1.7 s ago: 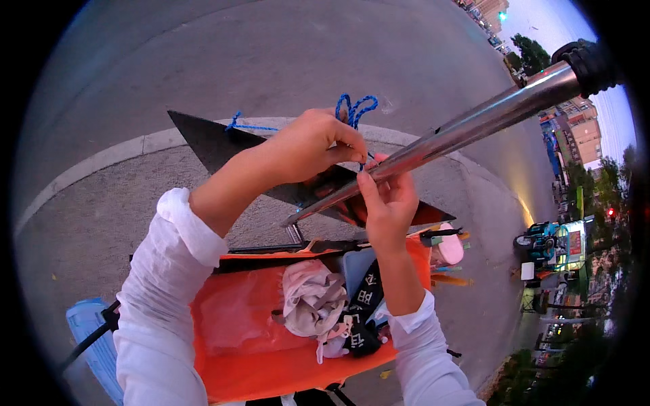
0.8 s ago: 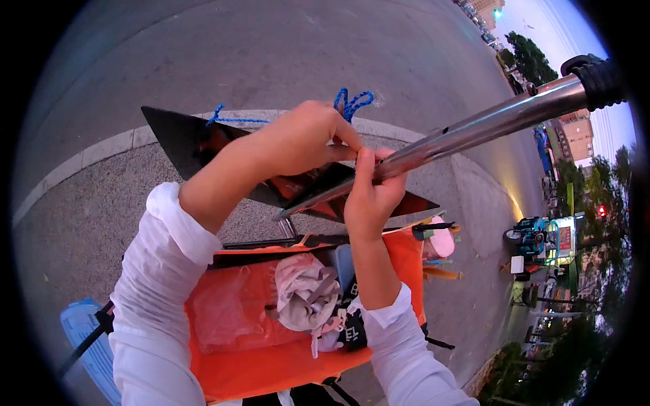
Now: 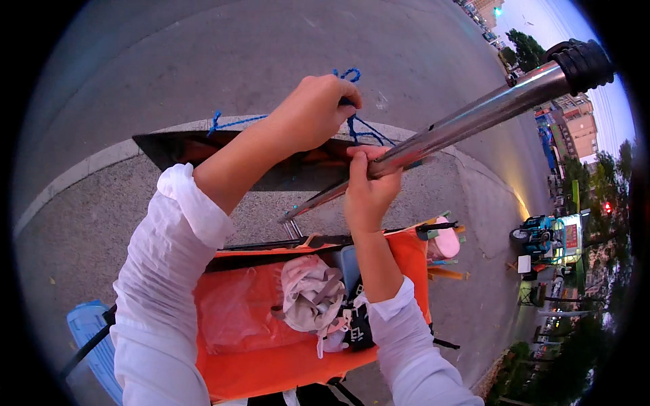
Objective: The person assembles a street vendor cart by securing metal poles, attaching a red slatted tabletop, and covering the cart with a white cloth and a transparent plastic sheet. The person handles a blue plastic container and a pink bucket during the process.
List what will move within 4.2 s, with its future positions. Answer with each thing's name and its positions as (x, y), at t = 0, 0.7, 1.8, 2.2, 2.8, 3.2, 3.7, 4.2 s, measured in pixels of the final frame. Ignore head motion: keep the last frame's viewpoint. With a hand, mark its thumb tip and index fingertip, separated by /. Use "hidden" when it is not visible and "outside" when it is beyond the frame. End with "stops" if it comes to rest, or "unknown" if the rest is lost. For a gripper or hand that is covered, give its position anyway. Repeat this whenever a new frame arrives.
black sign board with blue rope: (295, 164) (290, 172) (285, 185) (300, 191) (305, 191) (304, 188) (304, 191) (296, 212)
left hand: (350, 108)/(355, 102) (337, 112)/(343, 102) (340, 156)/(355, 138) (330, 169)/(345, 147) (287, 178)/(294, 152) (311, 156)/(309, 151) (318, 164)/(316, 156) (284, 218)/(285, 197)
right hand: (358, 151)/(366, 154) (348, 159)/(360, 159) (351, 165)/(367, 158) (352, 186)/(366, 163) (380, 248)/(383, 237) (378, 199)/(390, 176) (373, 205)/(380, 184) (376, 281)/(377, 274)

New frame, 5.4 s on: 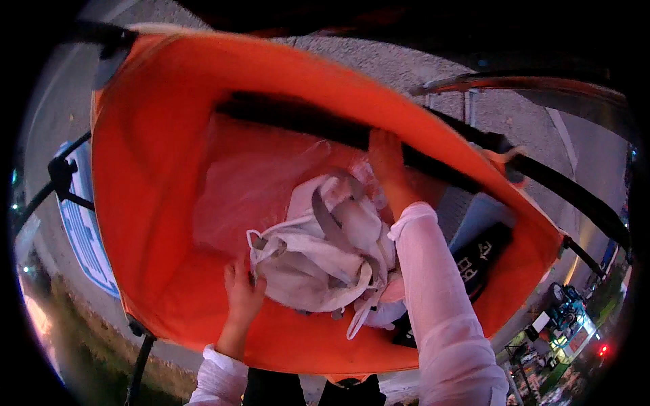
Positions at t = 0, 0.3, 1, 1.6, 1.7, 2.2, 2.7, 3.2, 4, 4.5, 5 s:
black metal pole section: (355, 137) (368, 141) hidden hidden hidden hidden hidden hidden hidden hidden hidden
left hand: (257, 275)/(247, 254) (281, 287)/(270, 261) unknown
right hand: (376, 137)/(379, 130) (379, 164)/(380, 159) unknown

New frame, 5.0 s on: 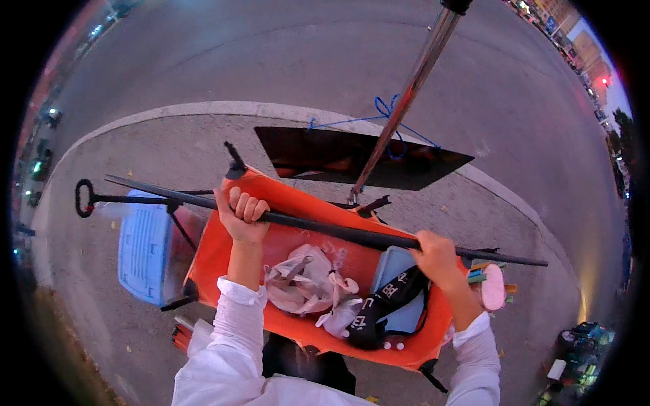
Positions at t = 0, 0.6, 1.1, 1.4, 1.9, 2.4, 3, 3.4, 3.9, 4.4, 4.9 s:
black metal pole section: (229, 205) (265, 159) (280, 168) (287, 163) (293, 164) (274, 156) (241, 139) (236, 144) (279, 159) (331, 178) (339, 178)
black metal pole section: (437, 248) (436, 213) (438, 219) (439, 216) (437, 219) (428, 216) (411, 206) (409, 208) (441, 222) (477, 236) (482, 241)
left hand: (214, 190)/(229, 210) (387, 211)/(381, 199) (388, 209)/(385, 203) (397, 205)/(388, 205) (395, 208)/(388, 206) (376, 203)/(376, 193) (242, 148)/(238, 142) (241, 145)/(237, 145) (325, 184)/(331, 163) (374, 204)/(375, 193) (368, 201)/(376, 190)
right hand: (406, 250)/(417, 243) (408, 210)/(415, 208) (405, 213)/(413, 212) (403, 209)/(410, 210) (403, 211)/(410, 212) (404, 213)/(411, 213) (414, 214)/(423, 217) (415, 217)/(424, 221) (413, 219)/(421, 218) (475, 255)/(484, 257) (482, 244)/(483, 247)

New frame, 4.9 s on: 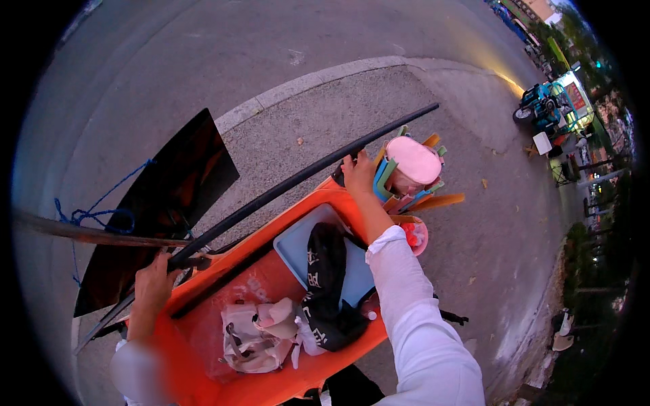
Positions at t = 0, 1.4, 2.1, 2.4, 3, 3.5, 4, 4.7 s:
black metal pole section: (132, 297) (151, 275) (107, 318) (105, 313) (101, 311) (103, 311) (115, 295) (127, 308)
black metal pole section: (330, 159) (337, 150) (269, 194) (257, 191) (251, 196) (251, 196) (255, 197) (279, 189)
left hand: (176, 274)/(168, 259) (175, 272)/(167, 258) (196, 258)/(185, 249) (130, 291)/(124, 285) (102, 318)/(100, 321) (102, 319)/(101, 321) (109, 330)/(97, 336) (132, 307)/(128, 299)
right hand: (343, 154)/(348, 155) (344, 144)/(349, 143) (277, 199)/(269, 177) (281, 187)/(288, 176) (290, 181)/(296, 174) (292, 181)/(299, 174) (296, 182)/(300, 173) (270, 206)/(273, 194)

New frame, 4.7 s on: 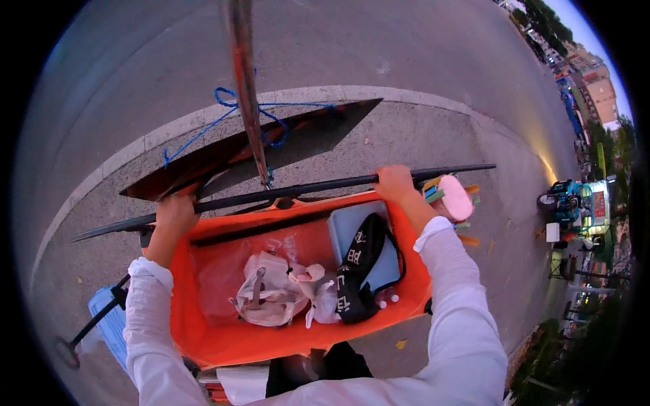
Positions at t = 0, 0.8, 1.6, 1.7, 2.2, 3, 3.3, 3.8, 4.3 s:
black metal pole section: (181, 211) (187, 212) (184, 214) (183, 215) (188, 214) hidden hidden (146, 211) (146, 211)
black metal pole section: (396, 177) (394, 177) (389, 180) (387, 179) (382, 183) (405, 187) (415, 189) stops
black metal pole section: hidden hidden hidden hidden hidden (263, 228) (249, 241) outside outside
black metal pole section: hidden hidden hidden hidden hidden (265, 224) (249, 237) outside (529, 386)
left hand: (195, 212)/(193, 203) (200, 210)/(193, 204) (199, 213)/(194, 207) (199, 212)/(195, 207) (202, 215)/(196, 207) (284, 333)/(280, 328) (281, 330)/(274, 324) (235, 363)/(220, 357) unknown
right hand: (376, 184)/(379, 177) (380, 184)/(381, 177) (382, 186)/(382, 180) (381, 185)/(381, 179) (383, 188)/(384, 180) (277, 222)/(274, 216) (273, 240)/(267, 228) outside/(185, 404) (566, 378)/(559, 378)

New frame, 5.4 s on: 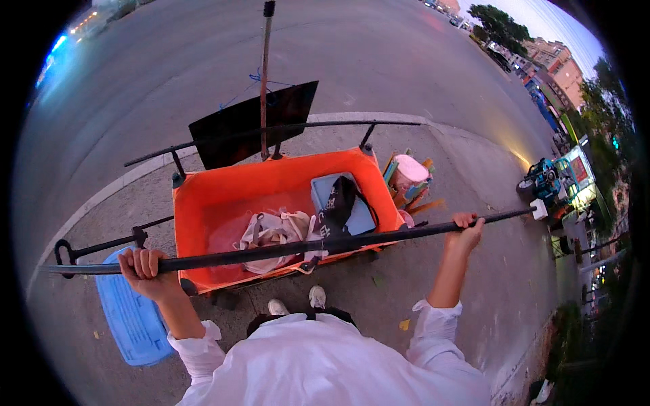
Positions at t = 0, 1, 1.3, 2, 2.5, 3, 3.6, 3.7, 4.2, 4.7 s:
black metal pole section: (183, 264) (208, 283) (207, 281) (224, 291) (223, 291) (205, 271) (193, 287) (190, 286) (178, 291) (178, 291)
black metal pole section: (432, 229) (427, 221) (414, 203) (393, 226) (387, 212) (375, 231) (343, 247) (341, 247) (345, 248) (352, 246)
left hand: (119, 256)/(131, 269) (143, 272)/(151, 289) (153, 277)/(165, 290) (183, 290)/(198, 298) (194, 291)/(206, 293) (322, 260)/(317, 253) (310, 266)/(295, 259) (265, 278)/(254, 275) (185, 290)/(178, 286) (183, 292)/(176, 290)
right hand: (484, 218)/(474, 217) (409, 224)/(416, 212) (389, 221)/(398, 208) (367, 242)/(371, 231) (351, 237)/(358, 228) (341, 244)/(349, 240) (335, 254)/(346, 249) (336, 254)/(348, 249) (345, 253)/(355, 248) (351, 253)/(357, 247)

